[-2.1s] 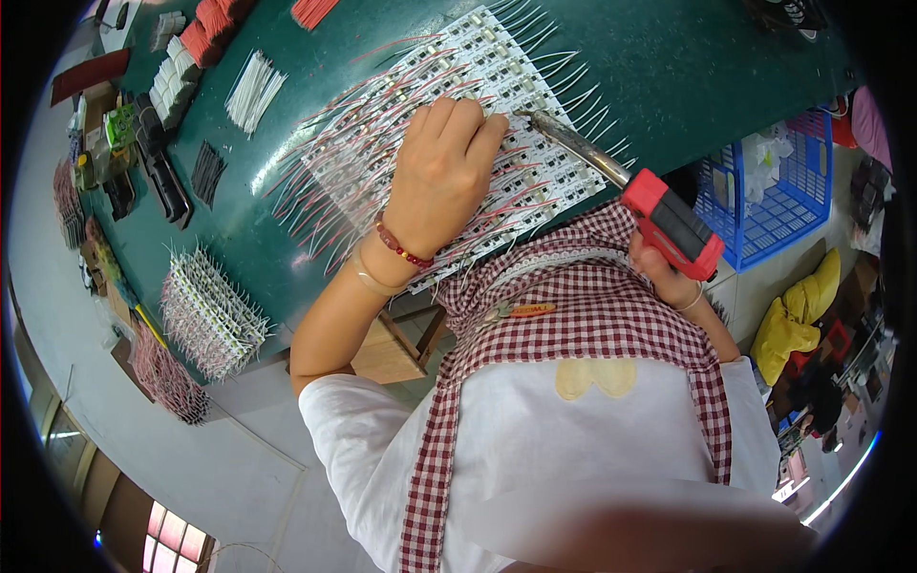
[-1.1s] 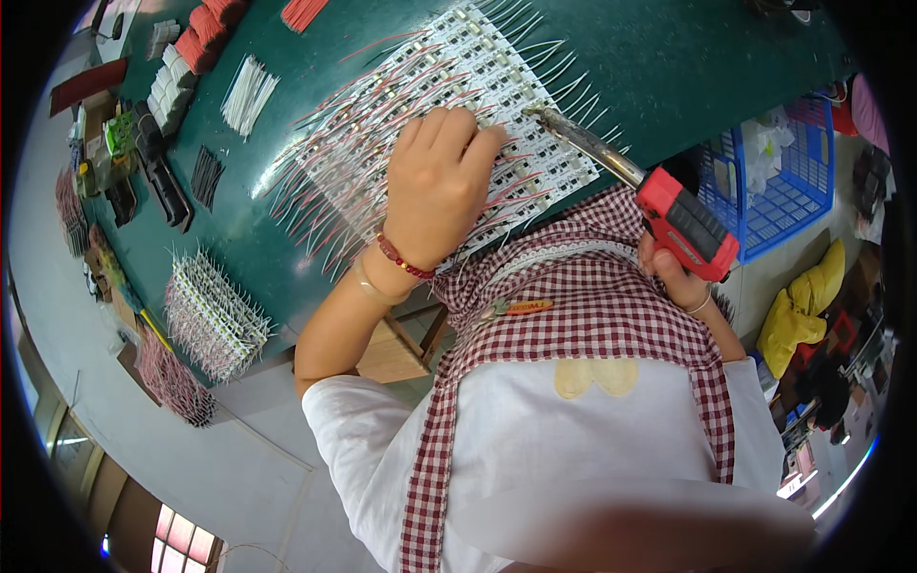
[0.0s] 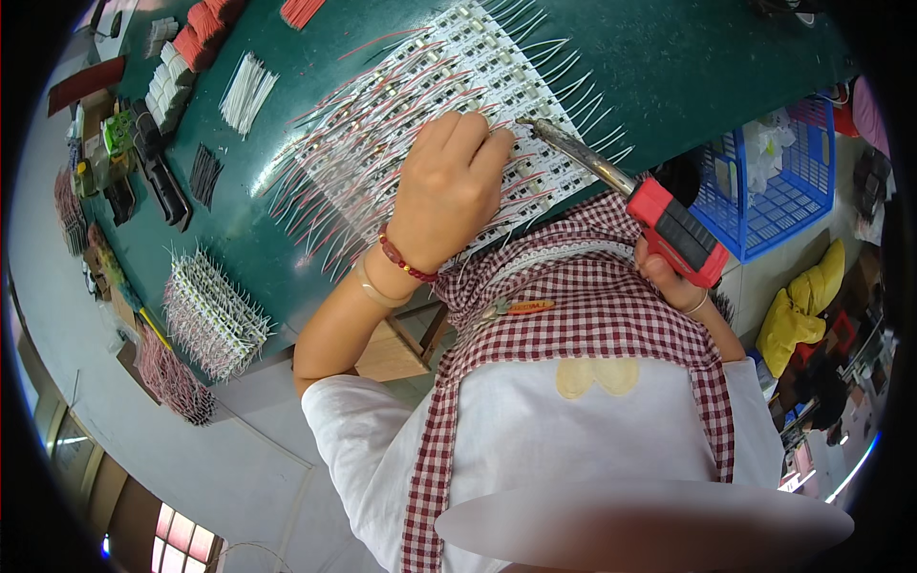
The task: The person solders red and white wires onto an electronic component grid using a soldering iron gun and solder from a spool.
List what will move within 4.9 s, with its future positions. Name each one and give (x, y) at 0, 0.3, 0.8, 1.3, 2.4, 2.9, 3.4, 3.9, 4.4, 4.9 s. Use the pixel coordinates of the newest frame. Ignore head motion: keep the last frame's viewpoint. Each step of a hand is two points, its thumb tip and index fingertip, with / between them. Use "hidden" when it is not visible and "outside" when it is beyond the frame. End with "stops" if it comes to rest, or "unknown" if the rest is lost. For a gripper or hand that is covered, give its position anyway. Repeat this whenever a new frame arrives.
red and black soldering gun: (661, 216) (659, 218) (674, 225) (668, 232) (661, 231) (673, 235) (671, 242) (670, 245) (676, 244) (669, 245)
left hand: (491, 160)/(503, 141) (492, 156)/(504, 139) (496, 155)/(511, 143) (499, 170)/(512, 150) (500, 172)/(517, 153) (498, 160)/(518, 148) (507, 178)/(528, 166) (512, 181)/(521, 168) stops
right hand: (638, 262)/(637, 249) (636, 261)/(637, 249) (642, 265)/(640, 247) (641, 270)/(640, 252) (639, 273)/(637, 256) (643, 275)/(641, 256) (648, 282)/(647, 267) stops

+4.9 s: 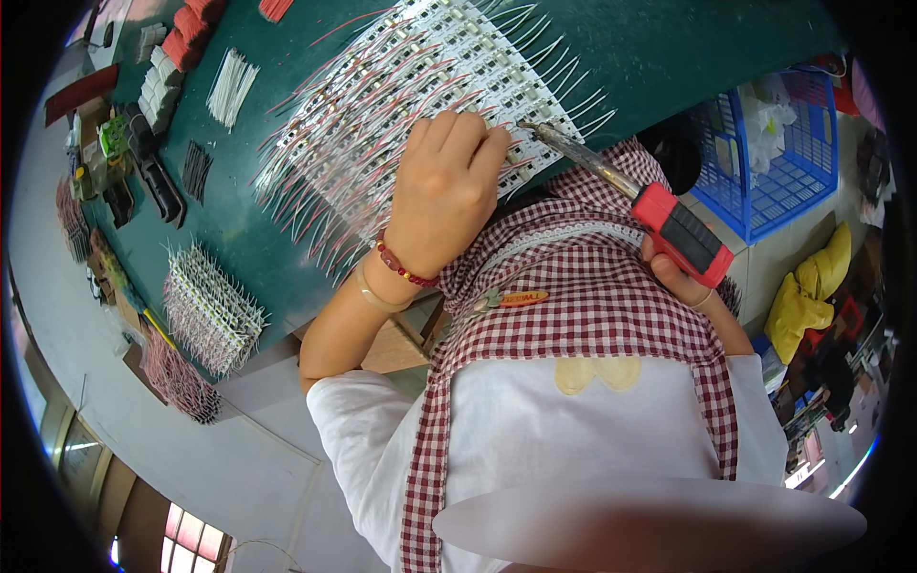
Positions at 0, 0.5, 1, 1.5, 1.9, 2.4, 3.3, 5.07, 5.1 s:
red and black soldering gun: (666, 221) (674, 219) (677, 228) (670, 231) (676, 234) (674, 234) (694, 214) stops
left hand: (488, 159)/(500, 141) (490, 157)/(502, 140) (501, 166)/(518, 153) (505, 166)/(523, 154) unknown
right hand: (643, 257)/(644, 239) (644, 253)/(644, 237) (648, 261)/(650, 250) (650, 266)/(652, 251) (652, 267)/(654, 251) (648, 261)/(652, 250) (670, 252)/(661, 242) (692, 259)/(672, 214) (687, 261)/(667, 224)

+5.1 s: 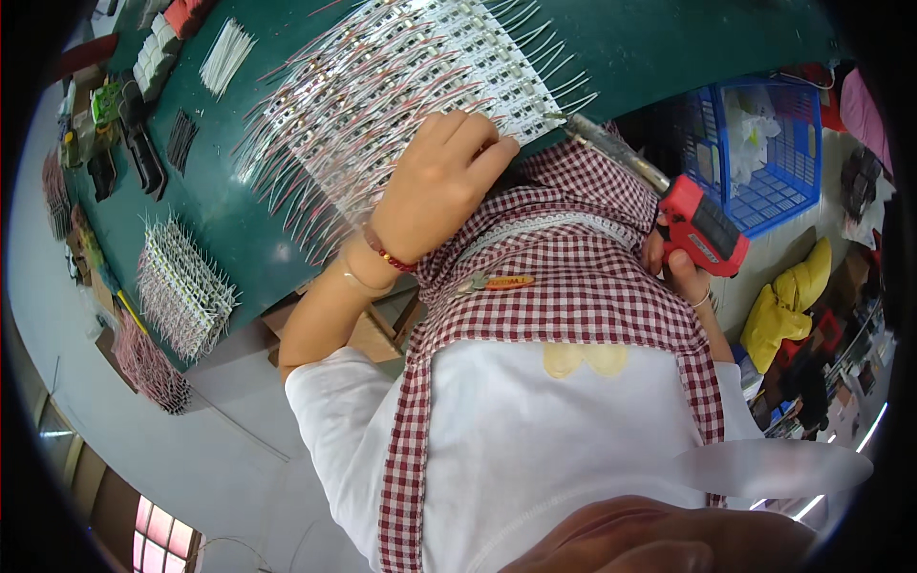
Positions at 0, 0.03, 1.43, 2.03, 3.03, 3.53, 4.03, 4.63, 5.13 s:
red and black soldering gun: (689, 215) (686, 216) (690, 194) (669, 106) hidden hidden (734, 84) stops
small bunch of black wires: hidden hidden hidden hidden (180, 126) (170, 151) (184, 137) (185, 136) (163, 149)
left hand: (489, 167)/(512, 146) (488, 165)/(512, 146) (471, 159)/(487, 134) (196, 134)/(187, 129) (184, 138)/(182, 129) (173, 145)/(181, 133) (189, 140)/(184, 140) (190, 139)/(186, 138) (160, 149)/(169, 144)
right hand: (678, 256)/(659, 212) (672, 258)/(653, 222) (656, 238)/(640, 208) (657, 149)/(622, 100) unknown

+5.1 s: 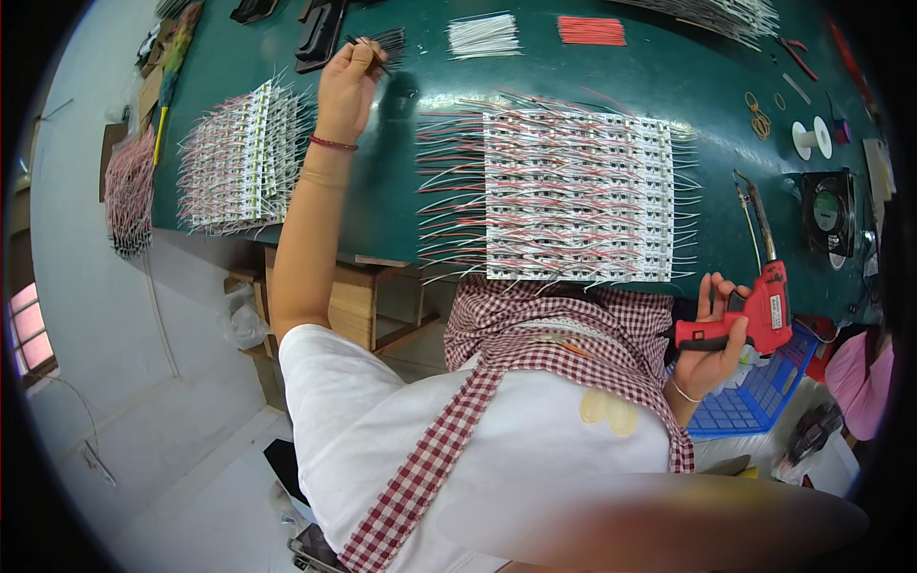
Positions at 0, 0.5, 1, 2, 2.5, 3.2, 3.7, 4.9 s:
red and black soldering gun: (765, 304) (766, 302) (764, 252) (705, 258) (712, 258) (718, 267) (706, 274) (694, 296)
small bunch of black wires: (368, 49) (436, 52) hidden hidden hidden hidden hidden hidden
left hand: (366, 46)/(375, 50) (435, 45)/(450, 33) (594, 123)/(616, 121) (604, 131)/(627, 133) (606, 130)/(627, 133) (611, 149)/(626, 141) (610, 151)/(631, 147) (608, 168)/(632, 165)
right hand: (744, 321)/(740, 286) (747, 321)/(740, 283) (750, 278)/(737, 249) (664, 289)/(678, 274) (674, 289)/(682, 281) (695, 292)/(689, 277) (679, 302)/(673, 292) (663, 324)/(662, 319)

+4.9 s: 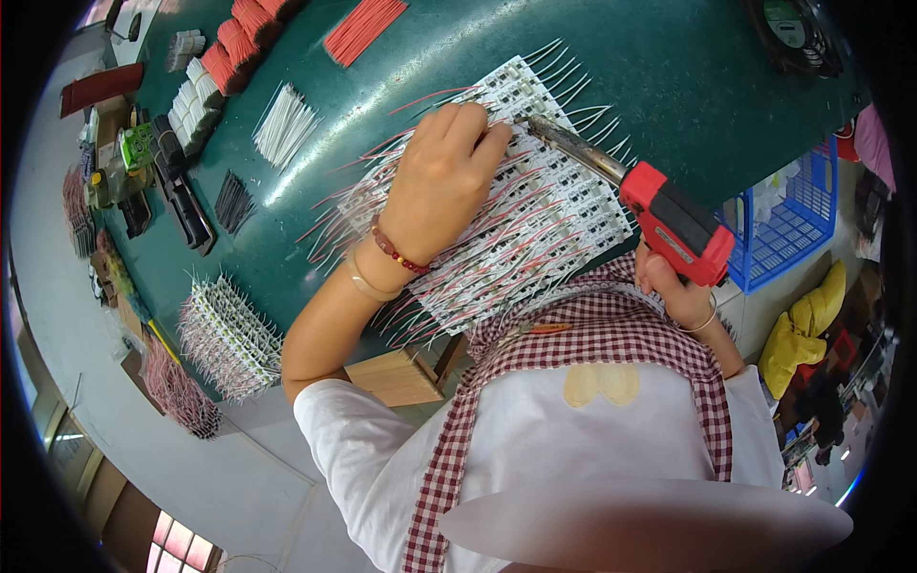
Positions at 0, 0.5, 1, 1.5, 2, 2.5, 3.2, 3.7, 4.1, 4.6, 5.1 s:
red and black soldering gun: (662, 211) (669, 211) (679, 225) (674, 230) (669, 230) (680, 229) (675, 243) (681, 243) (685, 249) (667, 254) (672, 257)
left hand: (486, 150)/(505, 132) (480, 150)/(506, 133) (499, 171)/(511, 152) (503, 174)/(510, 154) (500, 172)/(511, 151) (499, 159)/(516, 147) (508, 184)/(521, 168) (509, 182)/(520, 169) (522, 191)/(534, 177) (520, 197)/(530, 180) (523, 198)/(528, 186)
right hand: (640, 261)/(638, 254) (645, 265)/(641, 263) (658, 275)/(648, 240) (651, 280)/(640, 265) (646, 278)/(639, 263) (653, 277)/(647, 277) (654, 289)/(645, 260) (652, 288)/(647, 286) (659, 291)/(654, 294) (648, 296)/(642, 277) (654, 299)/(647, 269)

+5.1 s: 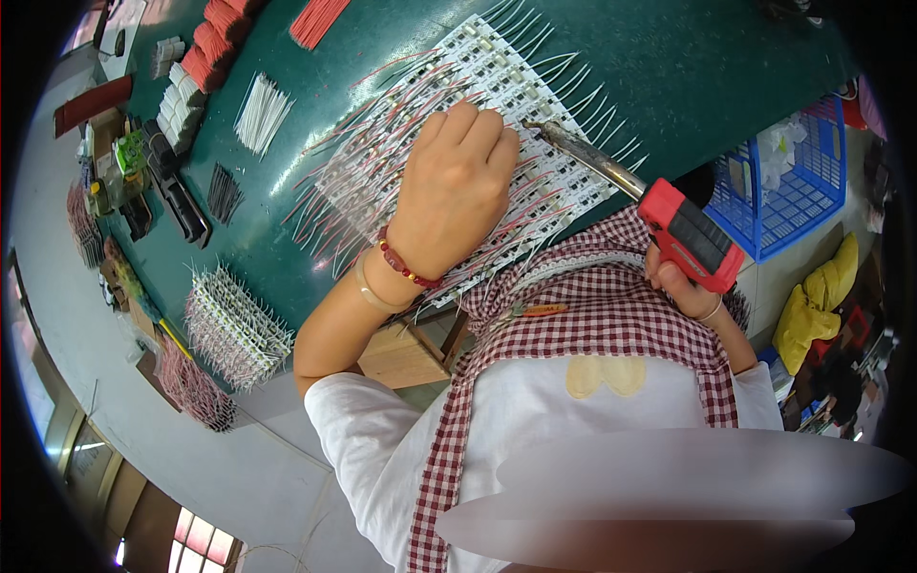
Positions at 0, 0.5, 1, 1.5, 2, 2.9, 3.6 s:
red and black soldering gun: (675, 222) (696, 219) (679, 225) (683, 229) (689, 234) stops
left hand: (497, 163)/(502, 149) (483, 176)/(489, 153) (503, 165)/(523, 156) (507, 176)/(517, 156) (516, 182)/(533, 168) (522, 191)/(534, 169) (521, 192)/(527, 171)
right hand: (655, 269)/(648, 237) (672, 265)/(661, 259) (660, 271)/(653, 255) (657, 276)/(655, 268) stops

